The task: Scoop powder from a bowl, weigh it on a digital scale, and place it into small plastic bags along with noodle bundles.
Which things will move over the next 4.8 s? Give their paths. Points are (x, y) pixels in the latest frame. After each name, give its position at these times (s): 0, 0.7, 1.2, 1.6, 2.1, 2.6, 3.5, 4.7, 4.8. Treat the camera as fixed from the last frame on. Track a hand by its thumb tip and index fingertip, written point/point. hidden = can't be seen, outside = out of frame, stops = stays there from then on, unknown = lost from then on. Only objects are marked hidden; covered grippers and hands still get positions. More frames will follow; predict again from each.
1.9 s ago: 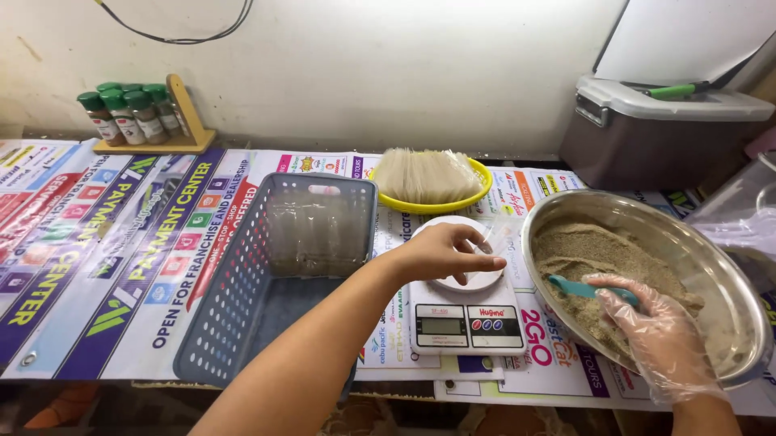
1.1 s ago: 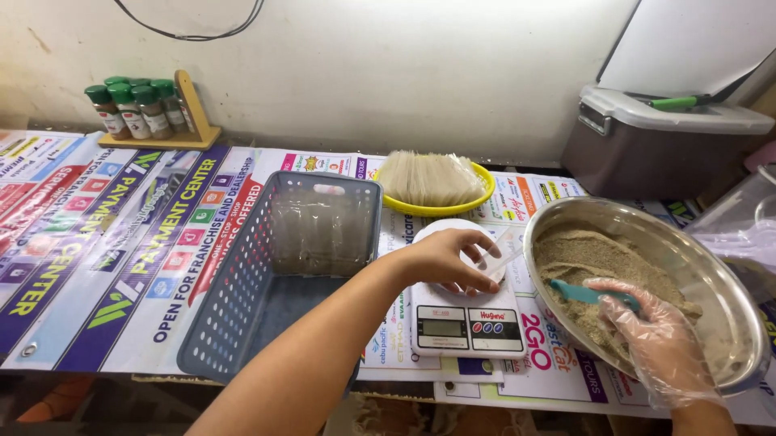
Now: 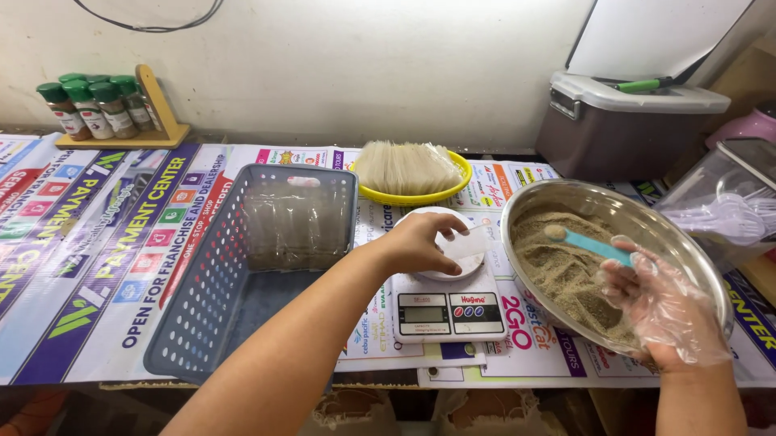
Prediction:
teal plastic measuring scoop: (589, 245) (553, 240) (536, 234) (551, 211) (575, 267) stops
small clear plastic bag with powder: (464, 246) (469, 248) (469, 249) (462, 235) (452, 219) (437, 232) (435, 228) (434, 231) (431, 237)
left hand: (458, 274)/(468, 236) (465, 279)/(467, 247) (469, 277)/(470, 247) (466, 268)/(467, 238) (478, 221)/(468, 225) (460, 219)/(436, 223) (433, 223)/(427, 196) (444, 216)/(448, 222) (446, 220)/(448, 225)
right hand: (636, 261)/(618, 247) (604, 245)/(579, 231) (571, 238)/(552, 220) (594, 231)/(577, 211) (606, 276)/(593, 259) stops

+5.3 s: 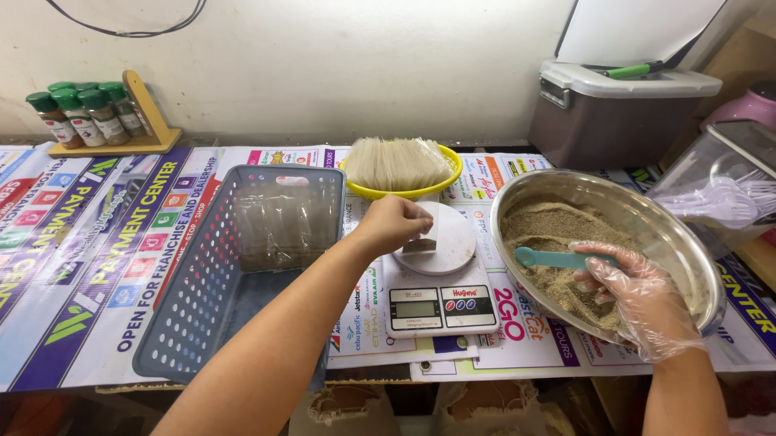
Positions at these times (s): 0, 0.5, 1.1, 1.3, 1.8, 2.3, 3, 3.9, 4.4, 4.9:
teal plastic measuring scoop: (561, 259) (562, 257) (594, 204) (563, 198) (509, 223) (505, 227) (597, 202) (574, 254) (572, 259) (563, 264)
small clear plastic bag with powder: (421, 234) (431, 225) (442, 224) (443, 227) (451, 242) (463, 247) (451, 237) (431, 229) stops
left hand: (430, 224)/(432, 230) (430, 228)/(437, 231) (442, 239)/(456, 227) (448, 249)/(453, 234) (446, 267)/(458, 249) (465, 275)/(466, 269) (454, 253)/(461, 245) (435, 229)/(438, 227) (426, 234)/(430, 241) (416, 242)/(422, 243)
right hand: (592, 265)/(578, 249) (586, 267)/(578, 250) (639, 213)/(626, 201) (607, 212)/(588, 198) (539, 224)/(523, 215) (536, 204)/(520, 203) (650, 210)/(640, 199) (608, 260)/(597, 248) (601, 264)/(592, 251) (584, 263)/(571, 255)

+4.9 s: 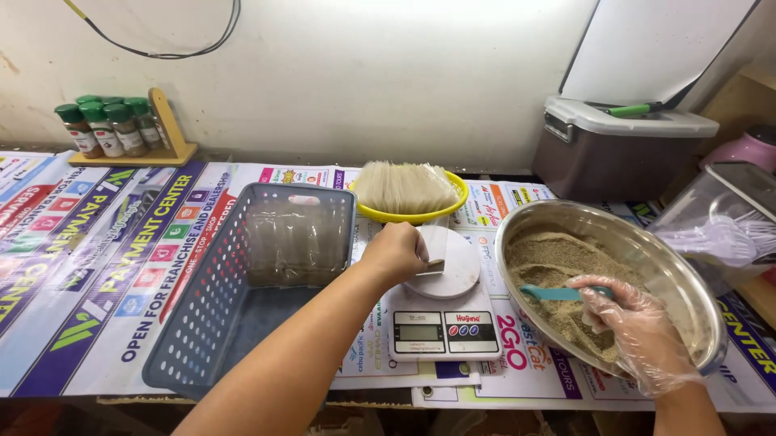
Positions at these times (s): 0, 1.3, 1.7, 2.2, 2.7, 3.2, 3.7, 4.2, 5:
left hand: (420, 266)/(425, 268) (419, 273)/(421, 269) (423, 263)/(424, 267) (420, 250)/(426, 258) (431, 247)/(431, 253) (441, 261)/(444, 244) (439, 256)/(441, 256) (424, 267)/(431, 272) (437, 243)/(437, 242)
right hand: (585, 295)/(572, 286) (567, 308)/(548, 298) stops

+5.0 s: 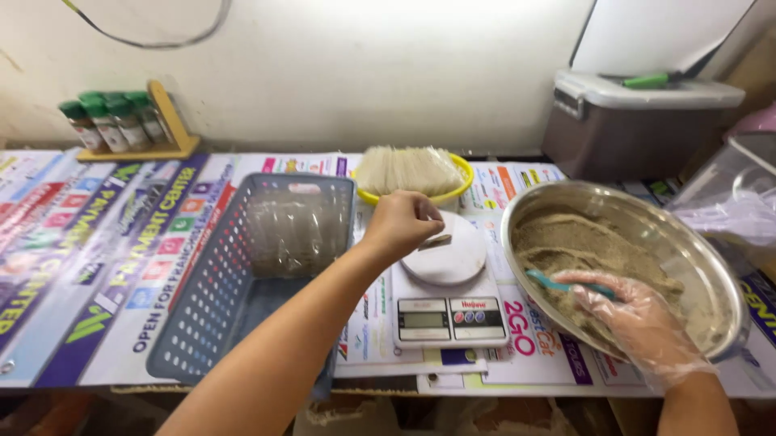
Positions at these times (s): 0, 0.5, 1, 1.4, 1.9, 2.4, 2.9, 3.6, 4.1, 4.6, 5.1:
small clear plastic bag with powder: (436, 229) (294, 243) (281, 234) hidden hidden hidden hidden hidden hidden hidden hidden
small empty clear plastic bag: hidden hidden hidden hidden hidden hidden hidden hidden hidden (394, 155) (394, 111)
left hand: (439, 226)/(439, 225) (288, 236)/(293, 239) (260, 225)/(269, 227) (266, 284)/(269, 284) (278, 287)/(278, 268) (270, 282)/(277, 270) (280, 287)/(267, 287) (404, 165)/(406, 167) (387, 176)/(396, 167) (389, 179)/(392, 170) (408, 119)/(410, 109)

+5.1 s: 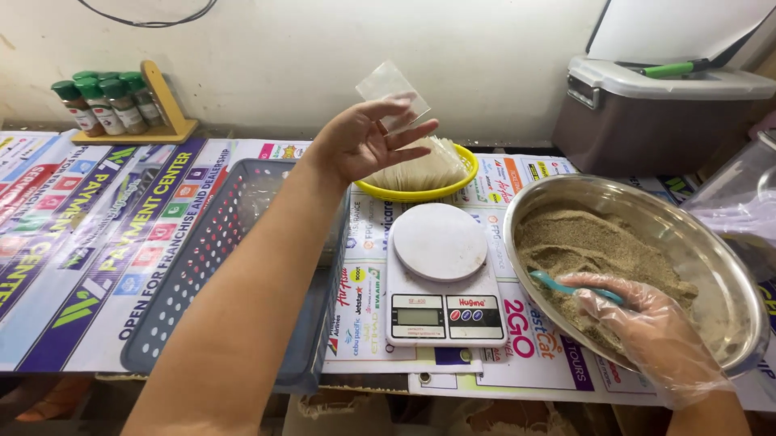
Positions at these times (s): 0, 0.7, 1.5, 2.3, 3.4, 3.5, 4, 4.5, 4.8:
teal plastic measuring scoop: (574, 288) (579, 279) (573, 286) (576, 285) (560, 292) (550, 292) (497, 296) (506, 313) (496, 307)
small empty clear plastic bag: (393, 97) (451, 213) (443, 222) (453, 241) (457, 261) (457, 260) (475, 287) (479, 312) (474, 309)
left hand: (408, 106)/(411, 96) (473, 223)/(490, 224) (456, 232)/(465, 237) (470, 270)/(466, 257) (464, 293)/(459, 265) (464, 293)/(458, 266) (476, 266)/(481, 314) (466, 317)/(471, 333) (467, 311)/(469, 330)
right hand: (581, 295)/(560, 284) (591, 290)/(579, 271) (583, 289)/(571, 282) (587, 295)/(582, 287) (590, 322)/(578, 304) (578, 314)/(563, 302) (529, 296)/(522, 288) (540, 304)/(531, 297) (531, 302)/(525, 294)

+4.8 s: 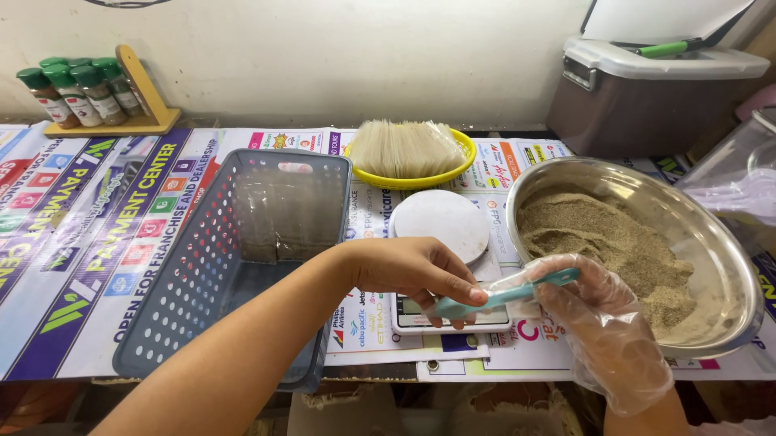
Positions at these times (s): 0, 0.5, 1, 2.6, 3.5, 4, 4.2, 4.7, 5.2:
teal plastic measuring scoop: (504, 294) (682, 223) (510, 236) (527, 226) (485, 231) (500, 222) stops
small empty clear plastic bag: (485, 298) (444, 261) (387, 175) (503, 271) (393, 163) (486, 270) (628, 432) (602, 389) (512, 422)
left hand: (479, 301)/(479, 319) (472, 249)/(468, 251) (420, 171)/(413, 181) outside/(606, 391) (430, 186)/(414, 194) unknown
right hand: (540, 288)/(533, 281) (737, 220)/(718, 214) (506, 208)/(499, 206) (531, 194)/(514, 190) (491, 186)/(475, 191) (516, 189)/(500, 183) (510, 178)/(498, 180) stops

